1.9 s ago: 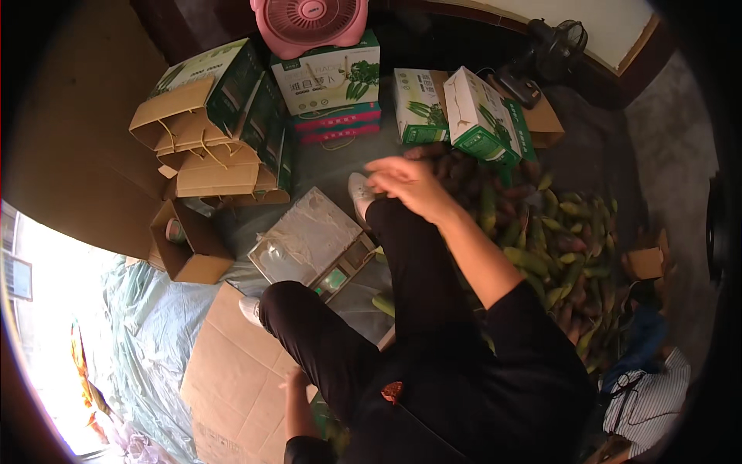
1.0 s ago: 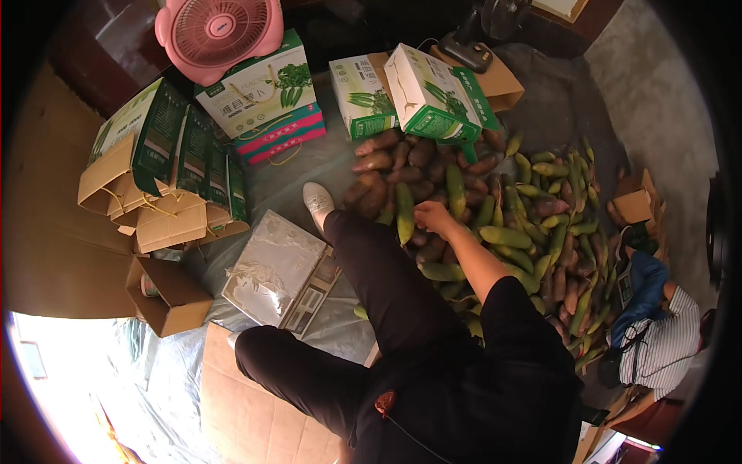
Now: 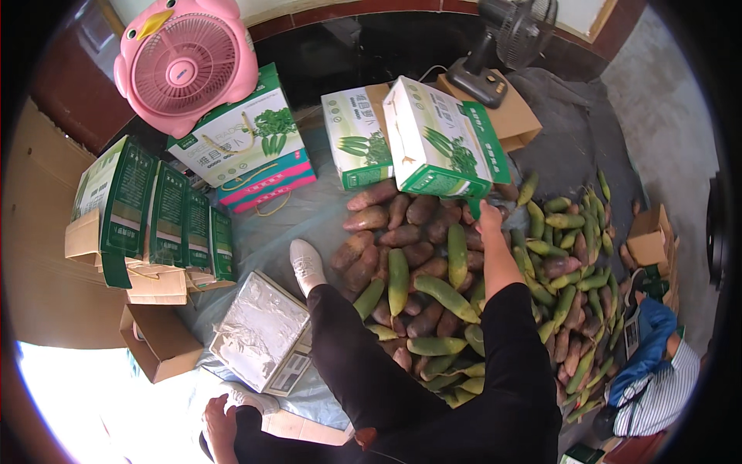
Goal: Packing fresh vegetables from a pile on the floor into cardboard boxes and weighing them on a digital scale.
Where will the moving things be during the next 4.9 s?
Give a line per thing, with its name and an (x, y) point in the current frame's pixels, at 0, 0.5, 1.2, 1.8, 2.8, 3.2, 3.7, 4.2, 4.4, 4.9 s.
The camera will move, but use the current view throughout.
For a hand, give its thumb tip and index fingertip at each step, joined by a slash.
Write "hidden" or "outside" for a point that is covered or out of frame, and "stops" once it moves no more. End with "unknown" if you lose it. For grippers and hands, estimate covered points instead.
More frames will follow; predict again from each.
green and white cardboard gift box: (443, 139) (443, 138) (399, 181) (248, 331) (209, 347) (210, 327) (220, 339) (219, 338) (222, 335) (228, 342)
green radish with a pale tip: hidden hidden hidden hidden hidden (514, 361) (514, 361) (489, 318) (447, 339) (205, 431)
left hand: (232, 410)/(226, 398) (234, 414)/(228, 402) (235, 415)/(228, 402) (240, 417)/(211, 388) (251, 386)/(216, 362) (231, 380)/(226, 371) (235, 388)/(226, 369) (241, 386)/(236, 379) stops
right hand: (480, 200)/(477, 207) (488, 178)/(490, 185) (431, 158)/(430, 163) (205, 338)/(215, 333) (378, 307)/(375, 298) (405, 360)/(407, 359) (490, 334)/(489, 325) (504, 301)/(501, 304) (486, 281)/(475, 287) (202, 312)/(204, 320)

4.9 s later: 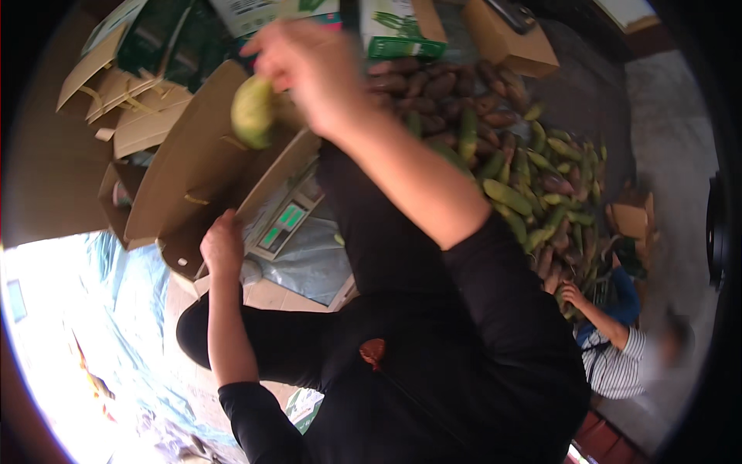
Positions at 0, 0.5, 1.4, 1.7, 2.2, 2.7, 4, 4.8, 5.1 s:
long curved green radish: (455, 168) (455, 168) (453, 165) (448, 168) (394, 98) (214, 181) (251, 181) stops
plump light green radish: (508, 196) (508, 196) (508, 196) (508, 196) (508, 196) (508, 196) (504, 198) (419, 99) (261, 103)
right hand: (276, 32)/(262, 54) (232, 172)/(225, 158) (457, 186)/(471, 168) (454, 189)/(467, 171) (420, 129)/(426, 97) (225, 173)/(220, 165) (497, 199)/(494, 191) (422, 112)/(429, 77) (259, 133)/(249, 85)

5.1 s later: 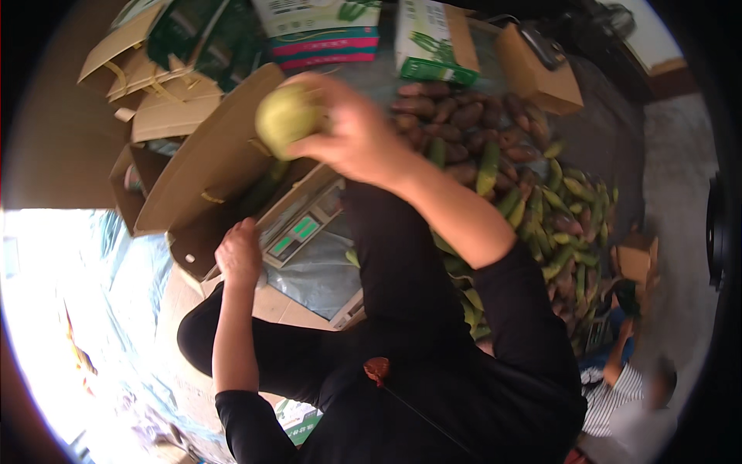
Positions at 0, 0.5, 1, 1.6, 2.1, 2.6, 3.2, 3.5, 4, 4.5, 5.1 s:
plump light green radish: (290, 118) (279, 177) stops
thick green radish: (451, 242) (451, 242) (451, 242) (450, 242) (456, 207) (463, 153) (287, 133) (279, 157) stops
tapered green radish: (488, 284) (488, 284) (488, 284) (488, 284) (488, 284) (488, 284) (488, 284) (488, 284) (488, 284) (489, 287) (484, 189)
left hand: (250, 237)/(248, 235) (248, 235)/(242, 231) (243, 235)/(240, 228) (249, 238)/(244, 232) (256, 246)/(258, 241) (261, 247)/(262, 242) (259, 240)/(260, 237) (248, 235)/(250, 233) (247, 233)/(243, 224) (251, 235)/(247, 230) (253, 237)/(252, 227)
right hand: (287, 152)/(283, 100) (300, 162)/(296, 129) (492, 233)/(496, 227) (428, 242)/(431, 222) (446, 238)/(442, 224) (478, 161)/(491, 133) (288, 126)/(298, 97) (347, 117)/(347, 95) (485, 243)/(489, 234) (473, 303)/(473, 288) (486, 199)/(496, 174)

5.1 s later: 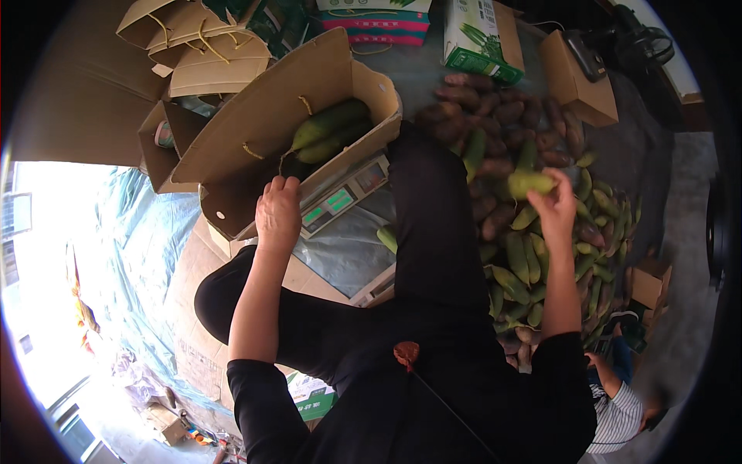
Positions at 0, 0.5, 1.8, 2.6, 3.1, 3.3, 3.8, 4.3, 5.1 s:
green and white cardboard gift box: (292, 133) (288, 134) (297, 134) (286, 153) (286, 150) (287, 150) (286, 149) (305, 142) (298, 136)
tapered green radish: (531, 184) (327, 107) hidden hidden hidden hidden hidden hidden hidden
long green radish with a stalk: hidden hidden (511, 289) (531, 255) (376, 86) (277, 153) stops
dark green radish: (517, 256) (517, 256) (517, 256) (517, 256) (517, 256) (517, 256) (517, 256) (517, 256) (500, 258)
right hand: (531, 195)/(543, 172) (343, 92)/(356, 70) (494, 276)/(493, 269) (552, 246)/(550, 243) (461, 68)/(436, 65) (376, 80)/(365, 75) (502, 193)/(500, 187) (530, 235)/(530, 231) (500, 275)/(514, 256)

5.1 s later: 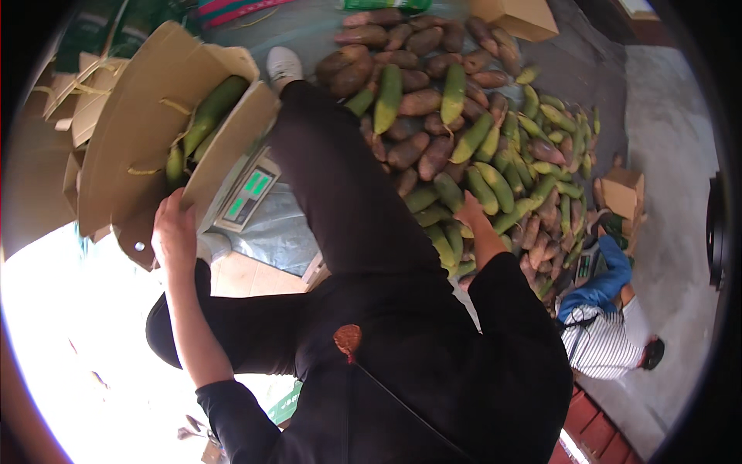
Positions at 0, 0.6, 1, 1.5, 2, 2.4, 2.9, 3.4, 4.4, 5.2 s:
green and white cardboard gift box: (180, 142) (182, 143) (178, 149) (179, 155) (179, 155) (192, 145) (194, 140) (169, 145) (231, 364) (279, 361)
dark green radish: (451, 194) (456, 184) (391, 52) (181, 159) (205, 155) (205, 155) (205, 155) (205, 155) hidden hidden
left hand: (188, 210)/(180, 190) (193, 211)/(188, 197) (188, 214)/(185, 200) (184, 212)/(185, 201) (157, 205)/(146, 197) (133, 226)/(111, 233) (149, 233)/(143, 231) (120, 237)/(125, 234) (232, 407)/(233, 407) (226, 432)/(223, 432)
right hand: (453, 213)/(465, 190) (450, 205)/(461, 181) (391, 89)/(400, 44) (166, 137)/(145, 105) (240, 49)/(244, 31) (241, 52)/(248, 32) (254, 57)/(250, 43) (218, 42)/(216, 30) (229, 361)/(221, 328) (154, 340)/(148, 331)

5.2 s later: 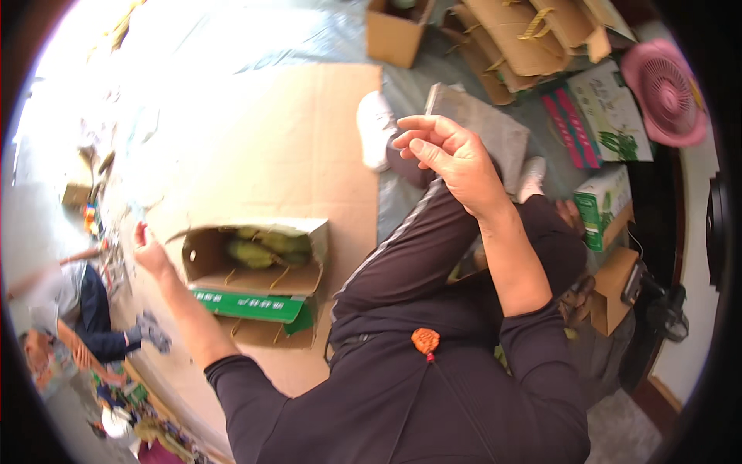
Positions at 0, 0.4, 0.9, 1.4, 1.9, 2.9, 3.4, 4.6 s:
green and white cardboard gift box: (568, 26) (568, 26) (568, 26) (568, 26) (568, 26) (568, 26) outside (499, 132)
left hand: (153, 220)/(149, 215) (305, 159)/(300, 145) (301, 224)/(291, 218) (298, 248)/(292, 241) (293, 249)/(277, 246) outside (588, 8)/(585, 9) (463, 130)/(467, 127)
right hand: (419, 144)/(409, 127) (551, 175)/(546, 163) (538, 197)/(537, 187) (532, 194)/(528, 185) (530, 200)/(526, 191) (530, 200)/(530, 190) (533, 201)/(535, 191) (593, 231)/(602, 222)

